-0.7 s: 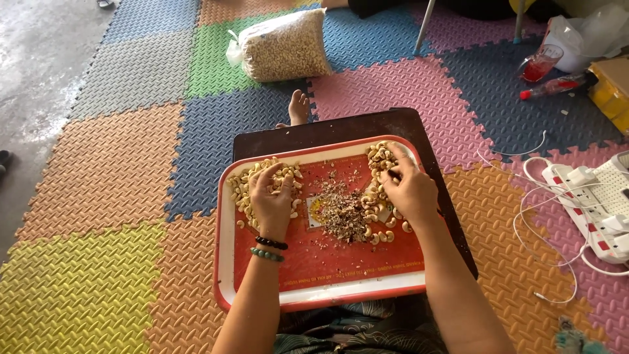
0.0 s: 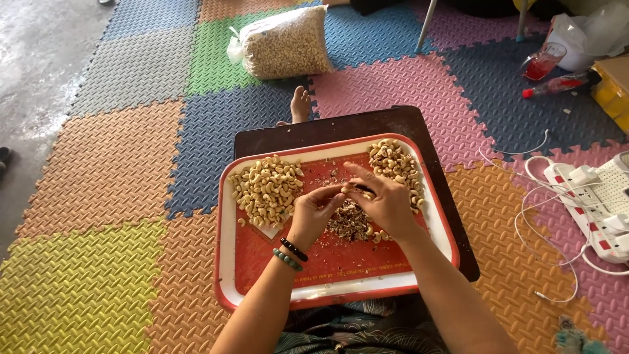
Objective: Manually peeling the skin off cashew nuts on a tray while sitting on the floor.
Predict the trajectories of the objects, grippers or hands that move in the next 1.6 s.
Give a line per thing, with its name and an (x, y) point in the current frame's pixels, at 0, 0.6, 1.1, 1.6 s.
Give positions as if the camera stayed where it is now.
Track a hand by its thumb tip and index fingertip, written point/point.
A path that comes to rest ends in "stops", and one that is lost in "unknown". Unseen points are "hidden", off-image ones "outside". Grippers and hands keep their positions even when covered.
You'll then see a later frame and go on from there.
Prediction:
cashew nut: (345, 189) (333, 182) stops
left hand: (342, 196)/(342, 188) (332, 187)/(331, 182) (336, 191)/(336, 184) (334, 192)/(337, 185)
right hand: (347, 192)/(346, 161) (340, 191)/(335, 179) stops

